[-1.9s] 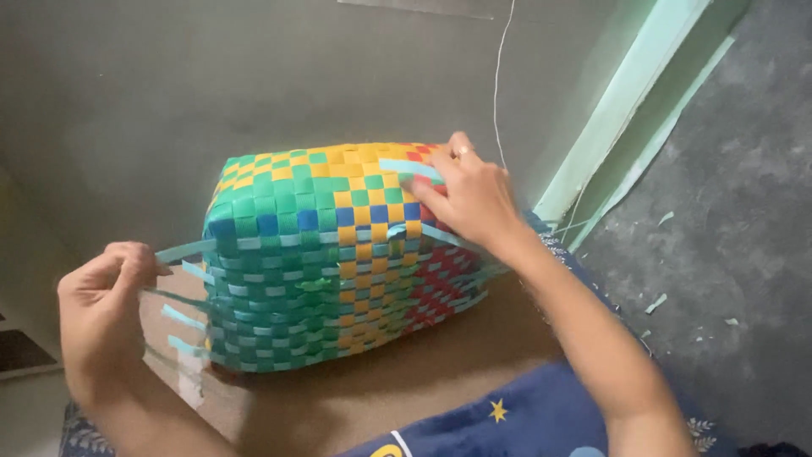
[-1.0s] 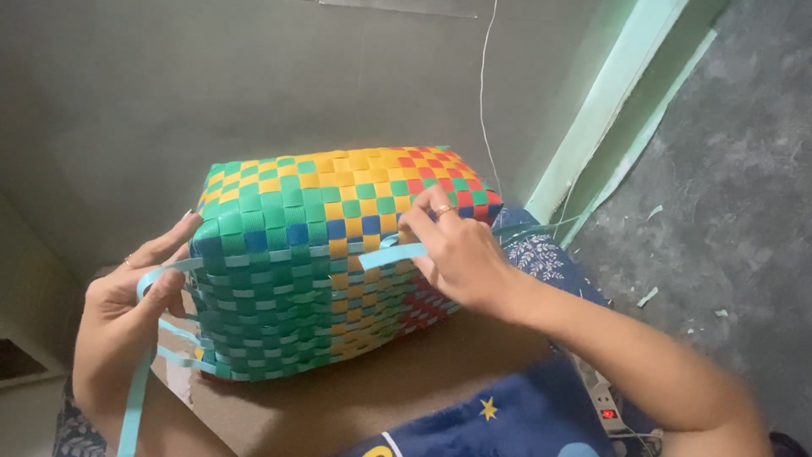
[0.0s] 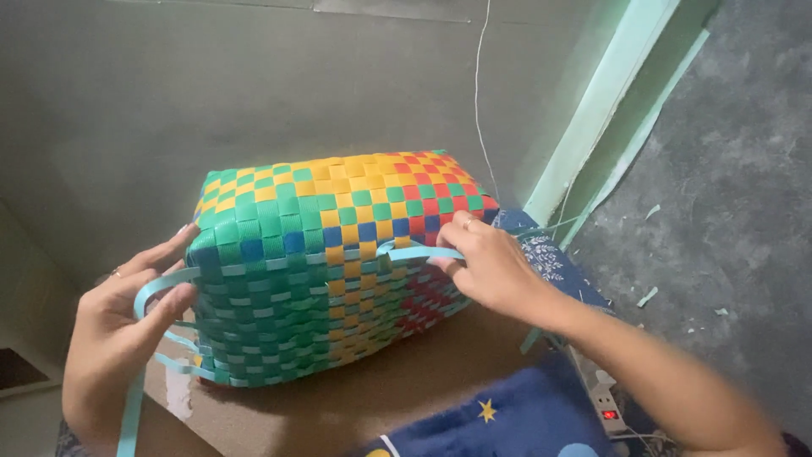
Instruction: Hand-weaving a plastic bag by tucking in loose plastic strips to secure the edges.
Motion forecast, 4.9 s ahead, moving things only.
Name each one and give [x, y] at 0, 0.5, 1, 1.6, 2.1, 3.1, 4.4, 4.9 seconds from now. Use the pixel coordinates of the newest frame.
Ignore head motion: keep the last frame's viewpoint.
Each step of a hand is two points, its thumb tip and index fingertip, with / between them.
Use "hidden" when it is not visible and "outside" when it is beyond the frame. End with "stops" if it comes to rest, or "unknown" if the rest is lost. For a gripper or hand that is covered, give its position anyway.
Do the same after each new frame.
long light blue plastic strip: [340, 255] [394, 262] [412, 237] [414, 247] [419, 256] [484, 284] [430, 266] [429, 252]
short light blue plastic strip: [426, 253] [445, 291] [570, 288] [514, 255] [494, 253] [420, 191] [427, 194] [420, 190]
left hand: [196, 294]/[184, 319] [375, 298]/[326, 215] [353, 270]/[296, 194] [359, 279]/[303, 201] [325, 280]/[247, 204] [456, 308]/[470, 292] [390, 332]/[394, 321] [443, 337]/[439, 333]
right hand: [443, 260]/[446, 250] [467, 282]/[459, 274] [584, 235]/[588, 241] [505, 271]/[501, 259] [531, 257]/[505, 244] [420, 216]/[422, 179] [434, 179]/[436, 170] [440, 190]/[435, 176]

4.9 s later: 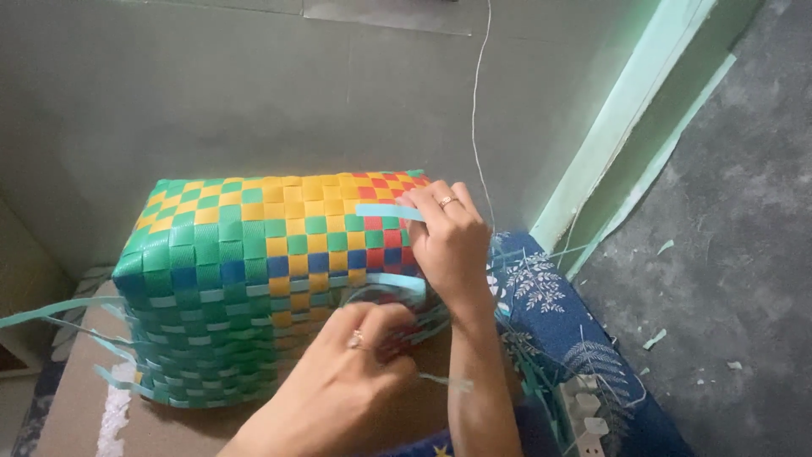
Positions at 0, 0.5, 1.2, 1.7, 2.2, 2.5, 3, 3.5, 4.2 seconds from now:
long light blue plastic strip: [393, 282] [405, 290] [354, 336] [362, 389] [364, 321] [365, 312] [365, 273] [398, 315] [398, 306]
short light blue plastic strip: [390, 212] [396, 212] [382, 333] [384, 325] [332, 381] [340, 381] [455, 297] [407, 205] [402, 212]
left hand: [399, 381]/[394, 376] [416, 399]/[406, 381] [356, 381]/[339, 382] [344, 391]/[359, 408] [351, 329]/[378, 346] [356, 319]/[390, 317] [385, 331]/[365, 336] [452, 447]/outside [428, 424]/[406, 428]
right hand: [413, 213]/[406, 197] [413, 219]/[408, 200] [371, 317]/[356, 308] [376, 330]/[352, 310] [372, 348]/[361, 343] [383, 356]/[379, 343] [432, 302]/[421, 292] [414, 215]/[412, 183] [414, 221]/[418, 195]

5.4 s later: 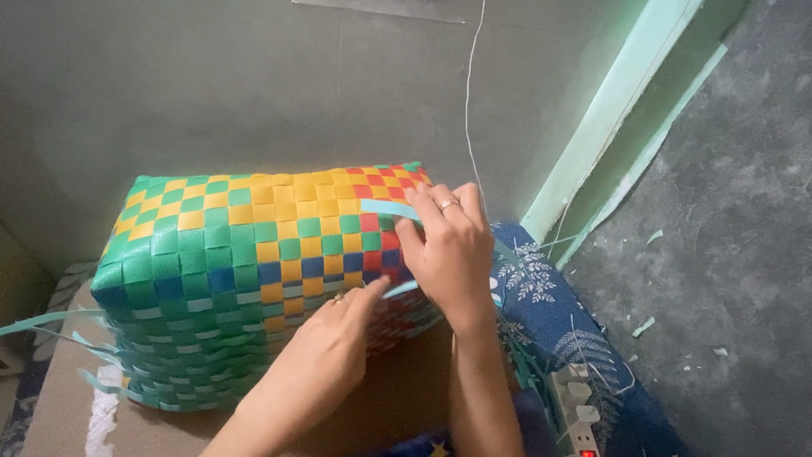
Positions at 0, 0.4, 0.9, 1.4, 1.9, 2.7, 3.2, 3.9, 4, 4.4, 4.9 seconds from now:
long light blue plastic strip: [396, 292] [391, 282] [371, 288] [247, 354] [255, 357] [250, 322] [421, 267] [446, 271] [443, 272] [454, 272] [434, 336]
short light blue plastic strip: [390, 208] [389, 210] [386, 213] [386, 224] [417, 239] [402, 277] [492, 253] [703, 267] [692, 268] [656, 339] [549, 292]
left hand: [357, 329]/[380, 283] [377, 299]/[371, 297] [363, 301]/[350, 325] [371, 294]/[347, 313] [361, 322]/[354, 314] [358, 288]/[351, 286] [381, 293]/[345, 267] [383, 290]/[356, 237] [391, 287]/[362, 232] [417, 303]/[407, 239] [413, 368]/[407, 360]
right hand: [407, 217]/[409, 190] [407, 218]/[408, 191] [406, 219]/[409, 199] [403, 230]/[404, 210] [409, 261]/[405, 230] [402, 289]/[412, 267] [483, 266]/[490, 260] [659, 248]/[691, 240] [641, 253]/[665, 235] [566, 298]/[567, 279] [484, 269]/[476, 236]

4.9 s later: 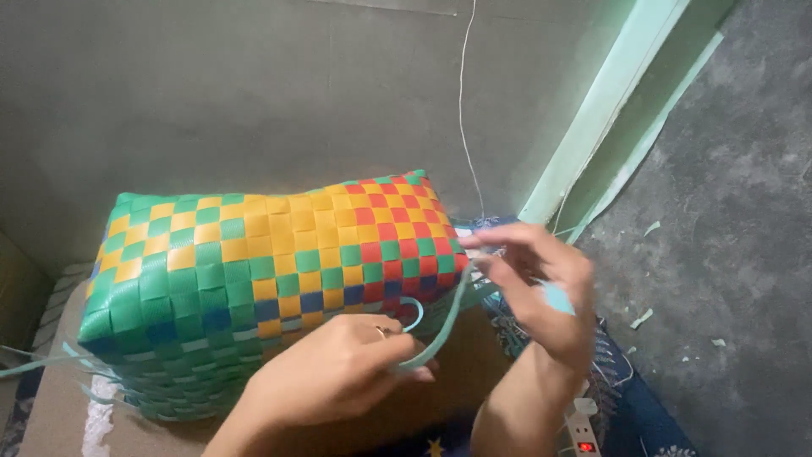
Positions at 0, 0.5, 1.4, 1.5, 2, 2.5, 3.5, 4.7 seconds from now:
long light blue plastic strip: [435, 343] [408, 310] [372, 298] [380, 301] [393, 284] [394, 295] [366, 302] [302, 335]
short light blue plastic strip: [556, 298] [432, 242] [438, 284] [429, 305] [436, 236] [438, 242] [440, 263] [439, 266]
left hand: [414, 377]/[407, 368] [396, 375]/[382, 381] [364, 327]/[346, 340] [368, 326]/[354, 331] [375, 317]/[370, 319] [397, 297]/[386, 335] [398, 301]/[398, 299] [409, 308]/[406, 312]
right hand: [488, 274]/[479, 239] [415, 257]/[410, 233] [437, 304]/[422, 280] [440, 302]/[415, 288] [431, 241]/[419, 221] [424, 240]/[418, 230] [413, 250]/[415, 233] [415, 248]/[420, 239]

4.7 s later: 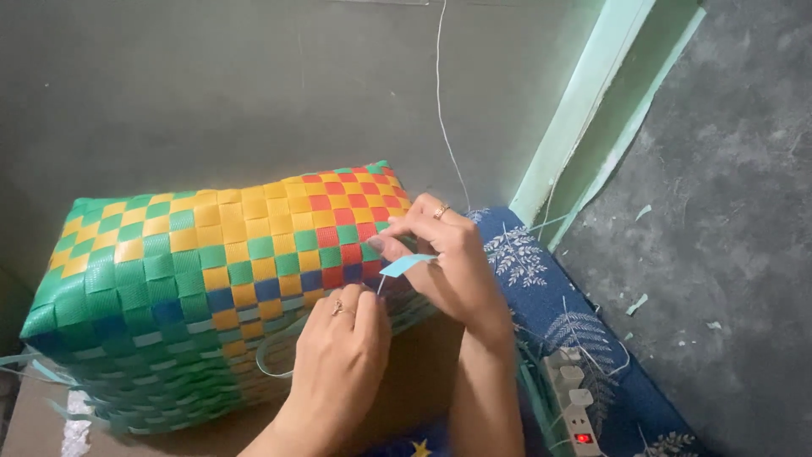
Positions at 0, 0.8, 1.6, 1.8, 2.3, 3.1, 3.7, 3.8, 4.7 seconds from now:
multicolored woven plastic bag: [226, 294] [227, 294] [224, 295] [225, 293] [215, 295] [219, 295] [231, 327] [232, 327] [238, 313]
long light blue plastic strip: [269, 343] [277, 339] [283, 358] [274, 359] [355, 299] [360, 318] [346, 276] [346, 278] [363, 279]
short light blue plastic strip: [405, 264] [404, 264] [401, 264] [399, 267] [421, 254] [467, 279] [408, 260] [416, 263] [446, 247]
left hand: [381, 309]/[377, 313] [362, 314]/[367, 299] [359, 319]/[360, 292] [357, 302]/[358, 279] [341, 314]/[334, 292] [346, 282]/[308, 217] [285, 263]/[282, 234] [282, 264]/[283, 235] [314, 298]/[344, 247]
right hand: [379, 247]/[383, 238] [374, 245]/[383, 235] [373, 244]/[381, 233] [372, 247]/[385, 234] [392, 234]/[396, 247] [439, 275]/[445, 257] [407, 269]/[418, 261] [418, 265]/[418, 259] [448, 254]/[438, 229]

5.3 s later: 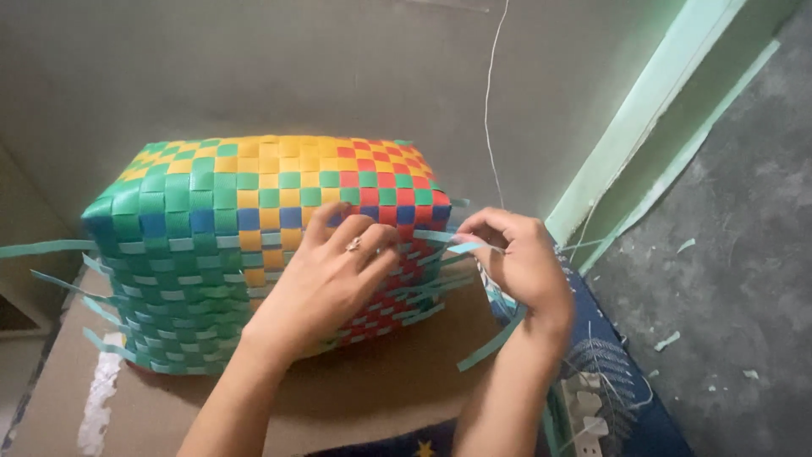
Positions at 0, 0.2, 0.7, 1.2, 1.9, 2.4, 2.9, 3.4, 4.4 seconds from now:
long light blue plastic strip: [429, 236] [430, 239] [425, 247] [400, 255] [408, 268] [398, 264] [407, 266] [401, 262] [397, 270]
short light blue plastic strip: [469, 248] [473, 251] [470, 255] [445, 260] [435, 277] [436, 266] [450, 257] [448, 265] [454, 255]
left hand: [368, 266]/[386, 247] [377, 268]/[388, 244] [377, 271]/[409, 251] [376, 266]/[411, 252] [393, 274]/[390, 266] [397, 265]/[404, 246] [391, 258]/[398, 249] [387, 252]/[386, 252] [387, 284]/[375, 268]
right hand: [464, 248]/[460, 239] [466, 258]/[455, 245] [470, 264]/[458, 249] [454, 269]/[443, 252] [443, 279]/[437, 268] [445, 280]/[437, 265] [449, 271]/[442, 258] [457, 278]/[441, 259] [463, 270]/[445, 252]

